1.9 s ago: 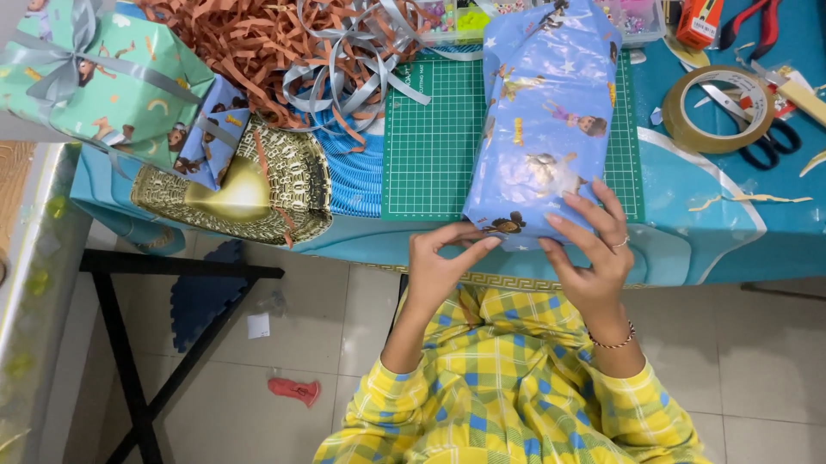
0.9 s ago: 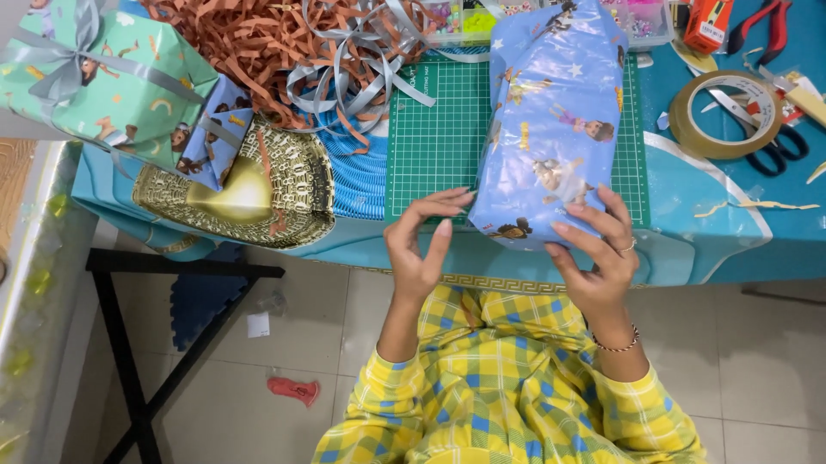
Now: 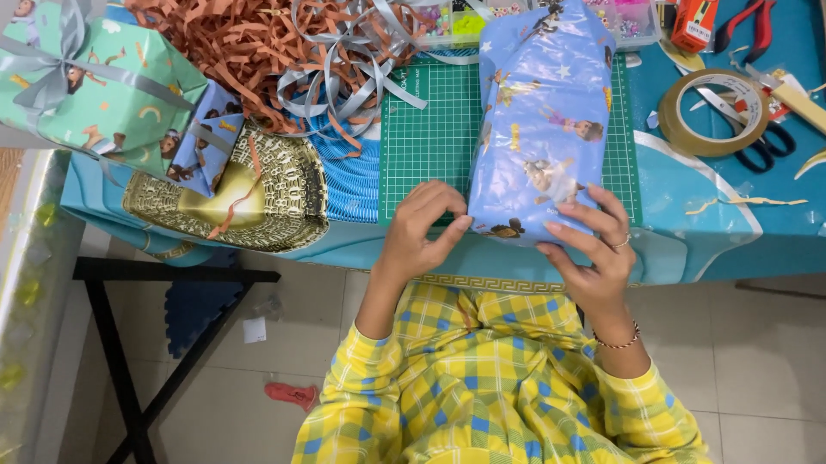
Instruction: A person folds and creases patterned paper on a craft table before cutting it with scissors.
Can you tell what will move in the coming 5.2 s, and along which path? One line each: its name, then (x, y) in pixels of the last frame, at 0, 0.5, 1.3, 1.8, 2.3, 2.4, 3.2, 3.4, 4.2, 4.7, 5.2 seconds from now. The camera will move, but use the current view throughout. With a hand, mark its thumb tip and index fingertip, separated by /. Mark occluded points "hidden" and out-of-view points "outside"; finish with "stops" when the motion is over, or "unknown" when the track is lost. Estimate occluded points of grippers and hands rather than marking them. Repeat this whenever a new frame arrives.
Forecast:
box wrapped in blue patterned paper: (542, 129) (541, 127) (542, 127) (572, 128) (631, 99) (631, 100) (671, 53) (636, 111) (546, 191) (546, 191) (549, 179)
left hand: (470, 215)/(468, 221) (490, 223)/(462, 221) (499, 232)/(461, 183) (538, 205)/(483, 129) (543, 167)/(514, 82) (539, 160)/(512, 86) (487, 150)/(468, 95) (492, 191)/(482, 87) (496, 193)/(482, 134) (429, 193)/(455, 132) (479, 202)/(480, 130)
right hand: (539, 240)/(548, 226) (534, 233)/(547, 222) (518, 237)/(547, 221) (605, 196)/(608, 197) (649, 126)/(652, 114) (650, 123)/(652, 113) (807, 61)/outside outside (597, 78)/(569, 79) (669, 187)/(669, 132) (619, 201)/(592, 157)

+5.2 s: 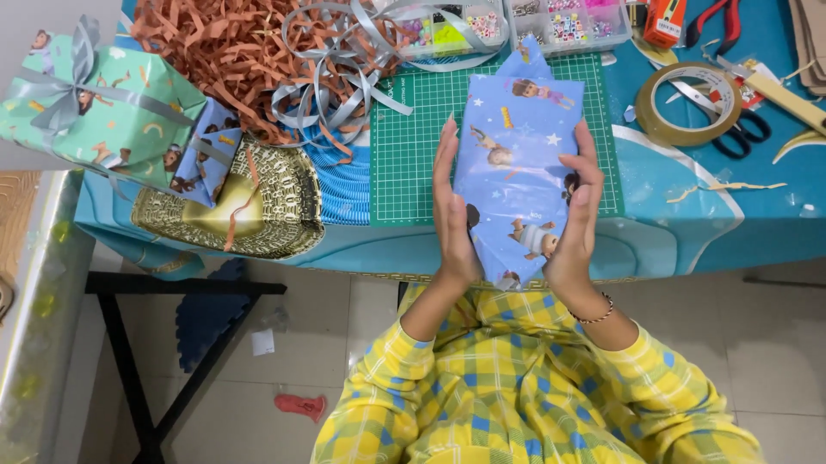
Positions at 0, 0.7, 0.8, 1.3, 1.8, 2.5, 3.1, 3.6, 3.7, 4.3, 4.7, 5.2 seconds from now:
box wrapped in blue patterned paper: (519, 174) (508, 169) (506, 168) (510, 161) (513, 165) (536, 153) (536, 164) (533, 158) (533, 156) (526, 166) (526, 171) (527, 187)
left hand: (453, 198)/(453, 132) (453, 250)/(457, 233) (465, 246)/(470, 233) (478, 235)/(479, 227) (477, 237)/(478, 233) (503, 212)/(521, 192) (502, 246)/(501, 218) (548, 271)/(491, 229) (529, 271)/(497, 237) (506, 273)/(499, 254) (518, 249)/(473, 247) (495, 285)/(469, 275)
right hand: (585, 191)/(560, 152) (571, 239)/(562, 242) (556, 237)/(549, 236) (531, 237)/(535, 220) (547, 247)/(554, 244) (567, 213)/(571, 205) (616, 226)/(589, 186) (553, 265)/(589, 221) (547, 272)/(593, 232) (521, 278)/(570, 251) (543, 272)/(599, 281) (531, 364)/(549, 346)

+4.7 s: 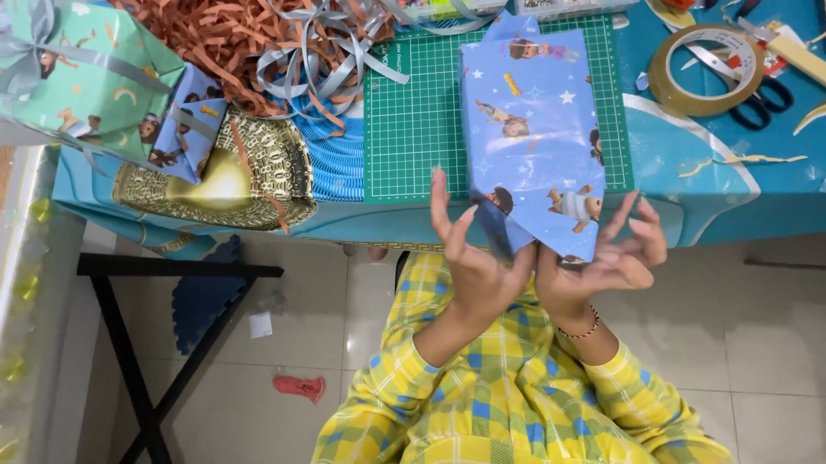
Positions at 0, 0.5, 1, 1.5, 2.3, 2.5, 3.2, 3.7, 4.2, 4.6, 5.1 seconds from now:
box wrapped in blue patterned paper: (532, 139) (533, 158) (534, 156) (533, 160) (547, 175) (549, 176) (535, 188) (531, 118) (521, 108) (540, 100) (551, 91)
left hand: (523, 225)/(474, 221) (498, 262)/(470, 251) (462, 271)/(434, 199) (427, 265)/(424, 184) (437, 115)/(414, 94) (451, 115)/(435, 95) (446, 140)/(430, 103) (431, 161)/(388, 129) (453, 165)/(411, 136) (459, 167)/(450, 131) (482, 164)/(491, 170)
right hand: (548, 248)/(607, 258) (534, 345)/(553, 327) (498, 275)/(499, 238) (504, 360)/(477, 290) (585, 161)/(569, 97) (580, 152)/(553, 96) (532, 258)/(541, 106) (561, 199)/(463, 97) (565, 156)/(448, 114) (583, 120)/(467, 121) (573, 188)/(546, 149)

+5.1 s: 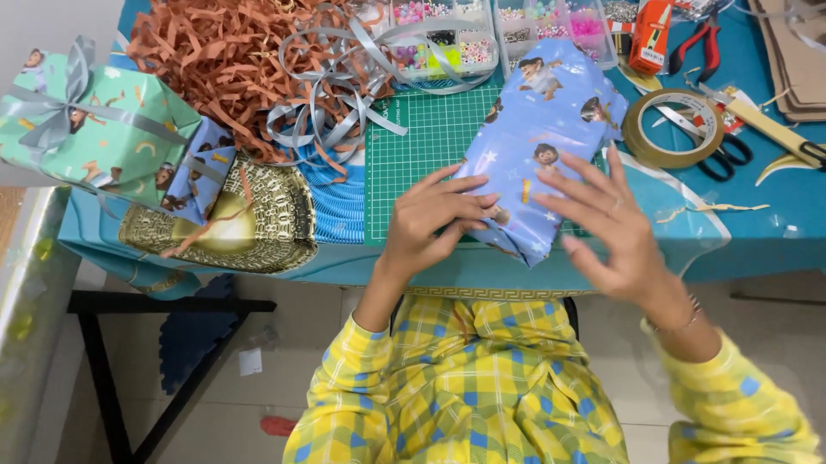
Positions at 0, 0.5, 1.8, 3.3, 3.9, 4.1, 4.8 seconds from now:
box wrapped in blue patterned paper: (539, 148) (534, 145) (509, 151) stops
left hand: (478, 211)/(487, 216) (509, 234)/(506, 230) (513, 239)/(500, 240) (509, 230)/(507, 229) (515, 230)/(512, 230) stops
right hand: (563, 234)/(537, 199) (535, 249)/(519, 236) (520, 255)/(526, 233) (692, 204)/(688, 211) (716, 166)/(743, 147) (719, 167)/(742, 144) unknown

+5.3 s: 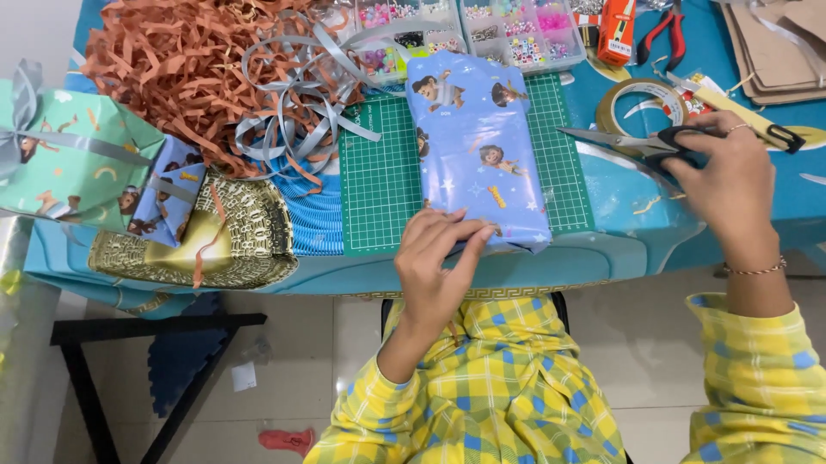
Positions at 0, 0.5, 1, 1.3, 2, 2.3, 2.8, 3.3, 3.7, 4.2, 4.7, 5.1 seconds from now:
box wrapped in blue patterned paper: (478, 150) (479, 153) (474, 166) (472, 171) (471, 181) stops
black-handled scissors: (652, 147) (688, 155) (653, 272) (615, 311) (596, 317) (594, 322) (592, 322) (572, 337) (571, 337) (575, 334) (576, 330) (610, 328)
roll of clear yellowish tape: (641, 115) (713, 76) (640, 141) (594, 181) (577, 210) (569, 222) (575, 231) (568, 253) (565, 262) (563, 260) (554, 250) (589, 215)
left hand: (489, 229)/(487, 227) (487, 224)/(473, 187) (526, 237)/(509, 215) (511, 236)/(520, 231) (338, 172)/(305, 154) (319, 172)/(320, 189) (294, 182)/(293, 170) (517, 301)/(502, 281) (507, 294)/(505, 293) (487, 282)/(498, 288) (474, 278)/(493, 282) (484, 300)/(478, 282)
right hand: (664, 159)/(674, 139) (721, 126)/(712, 115) (656, 194)/(638, 189) (604, 229)/(601, 225) (594, 236)/(580, 243) (598, 233)/(576, 248) (594, 237)/(577, 256) (582, 266)/(567, 274) (576, 270)/(563, 279) (576, 271)/(564, 279) (569, 256)/(561, 263) (608, 256)/(598, 246)

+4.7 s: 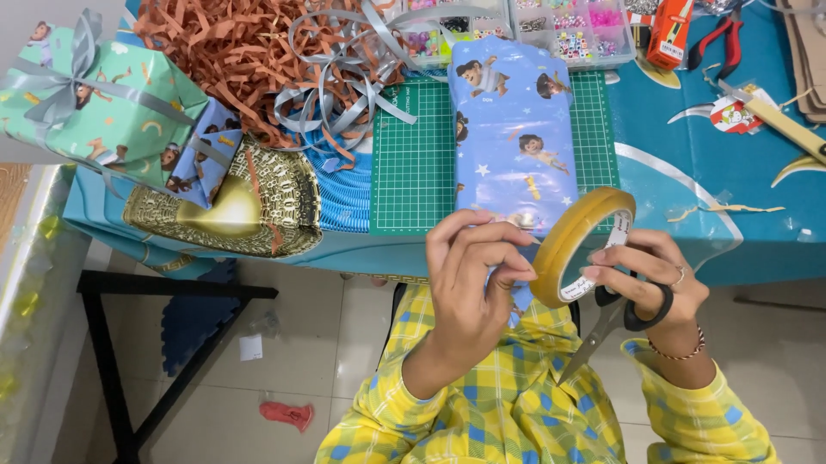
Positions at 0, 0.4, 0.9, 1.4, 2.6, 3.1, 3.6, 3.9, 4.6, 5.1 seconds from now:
black-handled scissors: (609, 320) (646, 319) (627, 334) (621, 337) (613, 331) (620, 330) (646, 335) (732, 368) (763, 246) (743, 233)
roll of clear yellowish tape: (583, 246) (624, 214) (590, 242) (583, 251) (591, 232) (580, 226) (608, 223) (638, 231) (653, 229) (635, 228)
left hand: (510, 257)/(527, 265) (520, 279)/(515, 261) (551, 262)/(550, 225) (540, 264)/(537, 254) (509, 294)/(535, 303) (517, 224)/(523, 218) (645, 185)/(652, 136) (706, 173)/(738, 125) (722, 172)/(765, 131) (705, 166)/(743, 121)
right hand: (599, 253)/(591, 259) (641, 256)/(631, 246) (613, 284)/(606, 271) (612, 284)/(597, 276) (628, 267)/(602, 255) (602, 267)/(605, 255) (612, 271)/(617, 248) (668, 300)/(665, 302) (748, 287)/outside (731, 274)/outside

